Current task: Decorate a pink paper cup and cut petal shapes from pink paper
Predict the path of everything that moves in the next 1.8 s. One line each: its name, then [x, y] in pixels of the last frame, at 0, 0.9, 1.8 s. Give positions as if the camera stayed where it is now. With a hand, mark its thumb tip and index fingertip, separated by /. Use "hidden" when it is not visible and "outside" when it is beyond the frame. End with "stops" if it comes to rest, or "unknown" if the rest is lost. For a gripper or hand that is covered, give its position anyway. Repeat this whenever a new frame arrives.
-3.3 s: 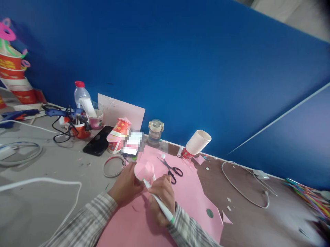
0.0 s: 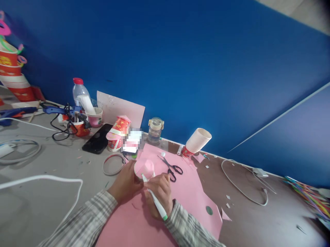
white marker with green end: [156, 200] [161, 201] [163, 196]
right hand: [147, 191]/[144, 186] [154, 191]/[149, 188] [156, 185]/[154, 183]

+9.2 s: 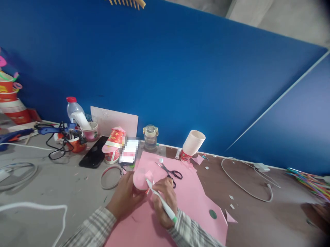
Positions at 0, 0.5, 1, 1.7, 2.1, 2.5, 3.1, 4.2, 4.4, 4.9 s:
white marker with green end: [162, 201] [161, 199] [160, 201] [160, 203] [164, 201] [162, 198] [162, 200] [162, 208] stops
right hand: [155, 193]/[152, 191] [153, 191]/[150, 188] [152, 193]/[149, 189] [152, 196]/[149, 192] [156, 193]/[153, 190] [155, 191]/[152, 187] [156, 192]/[152, 190] [155, 199]/[151, 197] [155, 196]/[152, 194] [156, 198]/[152, 198]

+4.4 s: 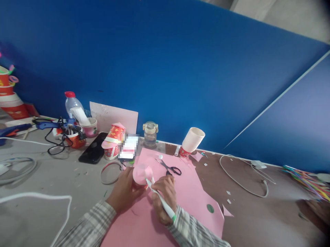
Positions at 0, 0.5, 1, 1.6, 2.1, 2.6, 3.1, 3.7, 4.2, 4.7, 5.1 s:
white marker with green end: [161, 200] [162, 202] [160, 203] [158, 203] [160, 204] [161, 195] [160, 193] [158, 201] [160, 199] [162, 198] [157, 197]
right hand: [155, 190]/[152, 189] [156, 192]/[152, 192] [152, 194]/[149, 192] [148, 194]/[146, 191] [151, 194]/[148, 192] [152, 187]/[150, 185] [150, 187]/[148, 185] [147, 192]/[145, 189] [151, 190]/[148, 191] [152, 190]/[149, 189] [148, 190]/[145, 188]

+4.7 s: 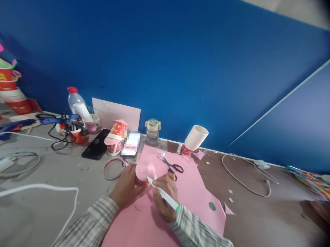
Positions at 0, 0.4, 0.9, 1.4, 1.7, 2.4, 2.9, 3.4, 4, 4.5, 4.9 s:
white marker with green end: [164, 195] [160, 194] [169, 191] [167, 193] [169, 191] [166, 195] [170, 190] [169, 193] [165, 195] stops
right hand: [155, 187]/[152, 186] [150, 187]/[148, 184] [160, 184]/[156, 183] [158, 185]/[155, 184] [160, 183]/[156, 183] [156, 187]/[153, 187] [161, 183]/[158, 182] [160, 186]/[156, 185] [156, 187]/[153, 186] stops

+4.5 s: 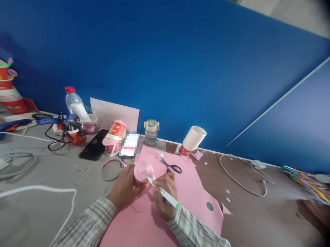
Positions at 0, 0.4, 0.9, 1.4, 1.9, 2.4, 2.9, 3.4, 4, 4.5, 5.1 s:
white marker with green end: [164, 193] [163, 194] [171, 188] [167, 179] [163, 179] [166, 182] [168, 186] [165, 190] [165, 192] [165, 191] [163, 190]
left hand: [145, 185]/[144, 173] [145, 184]/[144, 173] [145, 184]/[144, 170] [141, 181]/[142, 165] [145, 188]/[141, 164] [142, 182]/[144, 167] [145, 182]/[143, 172] stops
right hand: [155, 185]/[152, 185] [154, 186]/[151, 186] [166, 184]/[161, 173] [163, 175]/[161, 166] [158, 176]/[158, 165] unknown

